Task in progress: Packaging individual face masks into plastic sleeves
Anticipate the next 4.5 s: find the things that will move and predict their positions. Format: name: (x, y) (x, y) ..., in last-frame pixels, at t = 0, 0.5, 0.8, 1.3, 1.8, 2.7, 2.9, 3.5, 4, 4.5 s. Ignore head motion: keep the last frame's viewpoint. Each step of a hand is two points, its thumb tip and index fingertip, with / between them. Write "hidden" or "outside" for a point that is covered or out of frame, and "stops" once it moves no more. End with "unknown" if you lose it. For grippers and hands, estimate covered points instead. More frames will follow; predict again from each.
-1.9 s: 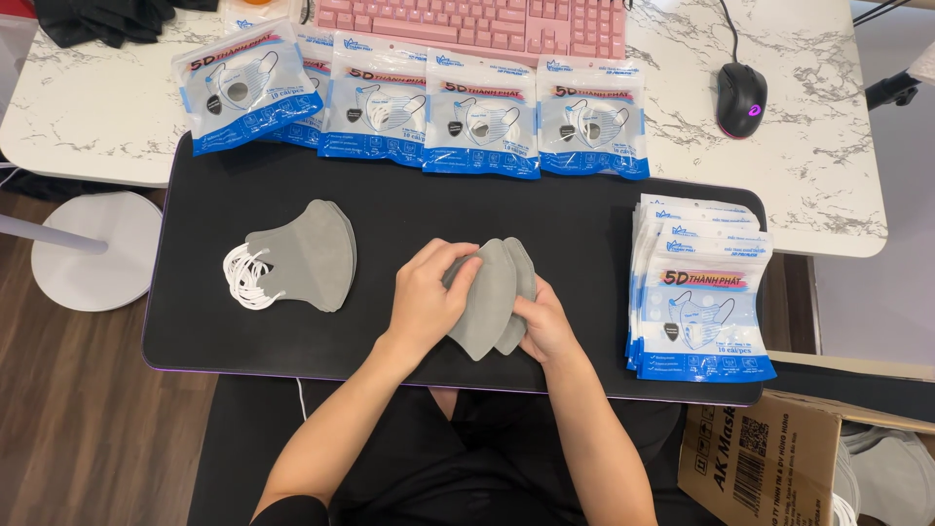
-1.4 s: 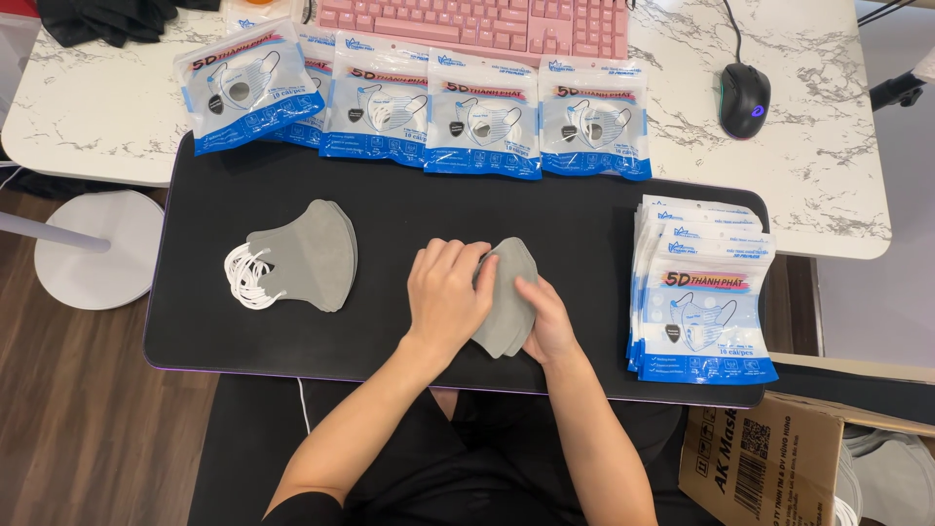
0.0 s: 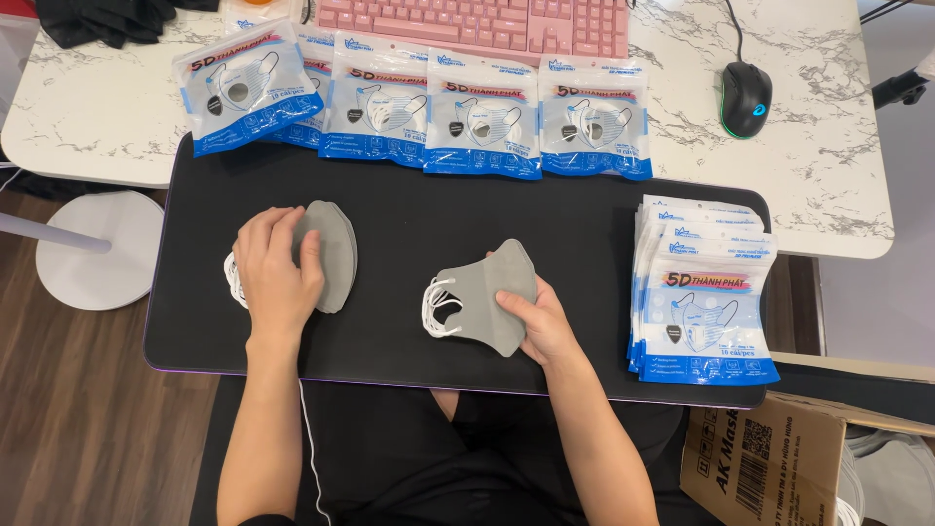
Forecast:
single grey mask: (321, 257) (318, 256) (317, 256) (293, 263) (485, 309) (499, 300) (496, 299) hidden hidden hidden
left hand: (313, 228)/(302, 213) (318, 233)/(298, 213) (311, 234)/(299, 223) (257, 251)/(250, 255) (484, 284)/(482, 263) (494, 272)/(493, 258) (486, 272)/(481, 250) (322, 233)/(305, 224) (319, 235)/(297, 216) (314, 237)/(300, 226)

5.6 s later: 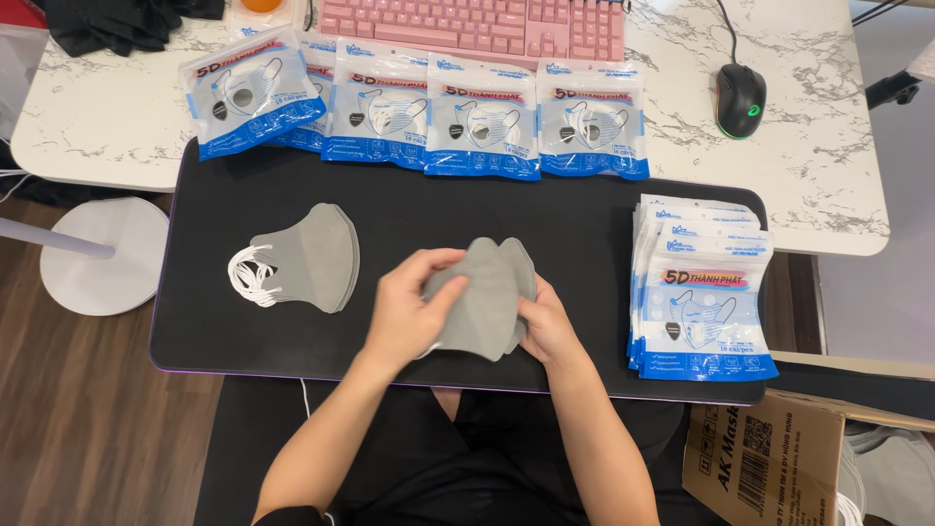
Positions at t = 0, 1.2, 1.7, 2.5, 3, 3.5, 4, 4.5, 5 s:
small stack of grey masks: (514, 292) (487, 298) (486, 295) (485, 295) (484, 295) (485, 296) (487, 297) (502, 300) (503, 298)
single grey mask: (305, 260) (305, 260) (305, 260) (321, 253) (317, 254) (316, 258) (326, 248) (506, 302) (509, 296)
left hand: (466, 280)/(463, 255) (415, 258)/(416, 245) (302, 237)/(297, 220) (318, 239)/(300, 217) (323, 238)/(296, 228) (297, 233)/(290, 226) (283, 249)/(277, 248) (490, 272)/(488, 263) (494, 264)/(492, 254)

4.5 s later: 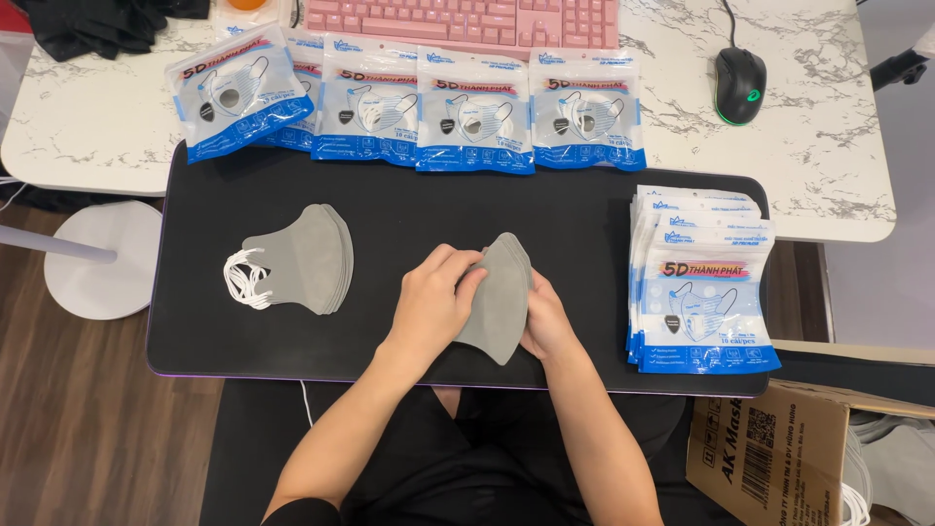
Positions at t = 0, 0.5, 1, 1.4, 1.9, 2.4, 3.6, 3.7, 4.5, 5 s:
small stack of grey masks: (497, 297) (497, 294) (450, 290) (479, 294) (474, 292) (474, 290) (481, 302) (483, 305) (498, 303) (494, 320)
blue and white plastic mask sleeve: (706, 300) (706, 300) (706, 300) (699, 302) (680, 306) (631, 298) (391, 268) (393, 268) (424, 265) (445, 258)
left hand: (482, 268)/(481, 259) (486, 260)/(485, 250) (554, 271)/(550, 245) (657, 342)/(653, 304) (627, 322)/(623, 293) (614, 289)/(616, 282) (438, 300)/(437, 287) (441, 300)/(441, 287) (478, 310)/(490, 282) (483, 330)/(507, 303)
right hand: (495, 277)/(489, 260) (497, 287)/(491, 263) (501, 265)/(492, 262) (485, 286)/(488, 266) (466, 290)/(481, 277) (482, 292)/(489, 276) (488, 300)/(482, 283) (492, 301)/(486, 284) (476, 313)/(506, 295) (480, 315)/(504, 306)

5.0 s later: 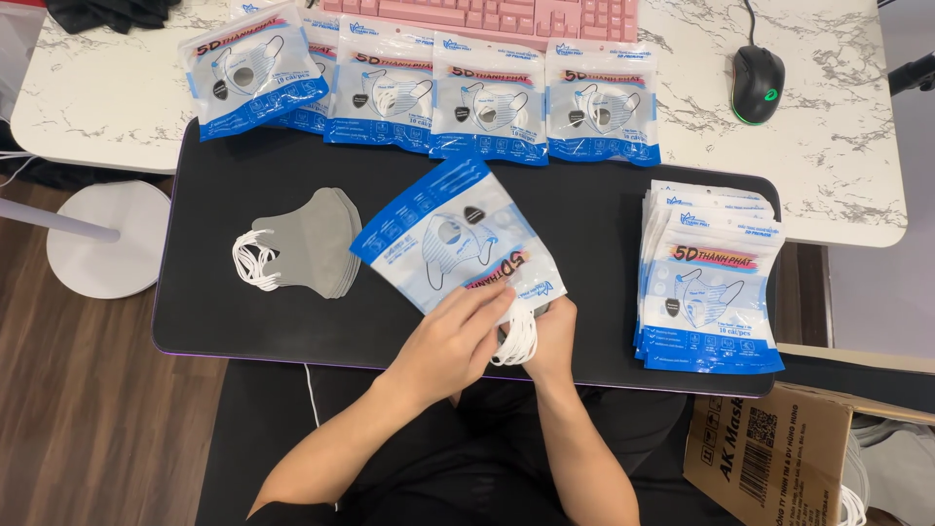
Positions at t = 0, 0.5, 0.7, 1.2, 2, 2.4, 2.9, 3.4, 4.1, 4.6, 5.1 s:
blue and white plastic mask sleeve: (457, 245) (481, 280) (470, 267) (465, 328) (501, 354) (498, 339) (491, 331) (500, 334) (487, 342) (482, 347) (495, 355)
left hand: (494, 318)/(520, 292) (509, 361)/(524, 329) (489, 330)/(508, 300) (543, 375)/(560, 371) (477, 341)/(469, 330) (444, 317)/(443, 308) (439, 316)/(440, 326) (439, 330)/(446, 334) (450, 325)/(464, 337) (469, 330)/(474, 336) (457, 398)/(481, 328)
right hand: (489, 304)/(513, 297) (504, 302)/(518, 309) (499, 310)/(499, 302) (518, 315)/(524, 294) (556, 349)/(571, 340) (563, 330)/(572, 322) (541, 327)/(549, 295) (526, 325)/(542, 320) (498, 324)/(500, 332) (491, 323)/(485, 333) (517, 333)/(499, 344)

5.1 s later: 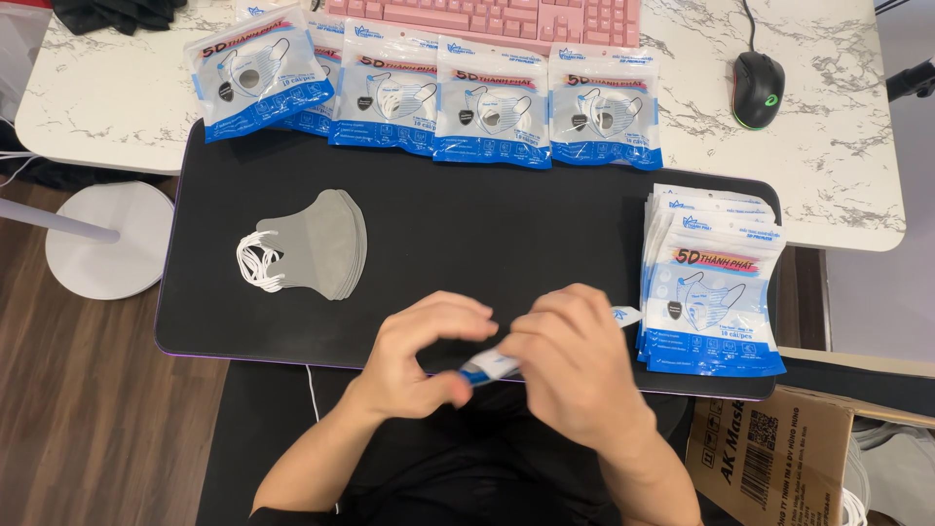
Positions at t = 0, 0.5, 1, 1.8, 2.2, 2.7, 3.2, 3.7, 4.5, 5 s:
blue and white plastic mask sleeve: (504, 358) (527, 296) (371, 72) stops
blue and white filled mask sleeve: (259, 73) (259, 73) (249, 76) (238, 72) stops
left hand: (465, 401)/(487, 331) (485, 335)/(473, 312) (349, 126)/(375, 70) (285, 132)/(273, 85) (298, 270)/(293, 238) (319, 269)/(298, 233) (332, 272)/(311, 240) stops
right hand: (525, 337)/(506, 347) (611, 278)/(611, 277) (570, 285)/(567, 279) (523, 63)/(553, 21) (519, 77)/(546, 37) (520, 80)/(545, 43) stops

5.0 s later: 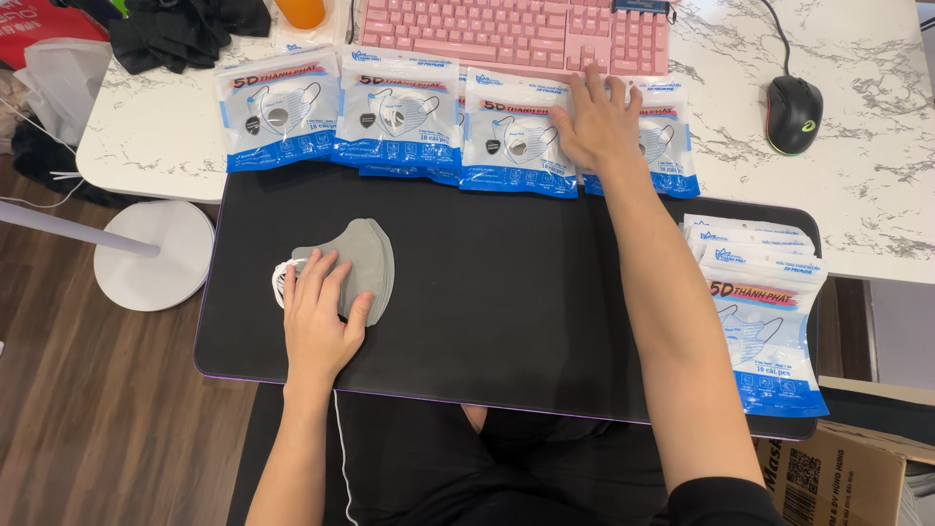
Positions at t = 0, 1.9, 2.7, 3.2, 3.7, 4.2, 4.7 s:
thick bundle of grey masks: hidden hidden hidden hidden outside (494, 282) (510, 295)
left hand: (366, 293)/(349, 267) (370, 288)/(350, 263) (374, 288)/(350, 263) (374, 289)/(349, 264) (368, 291)/(348, 266) (401, 334)/(359, 272) (535, 370)/(522, 228)
right hand: (554, 105)/(574, 75) (900, 500)/(891, 481) unknown

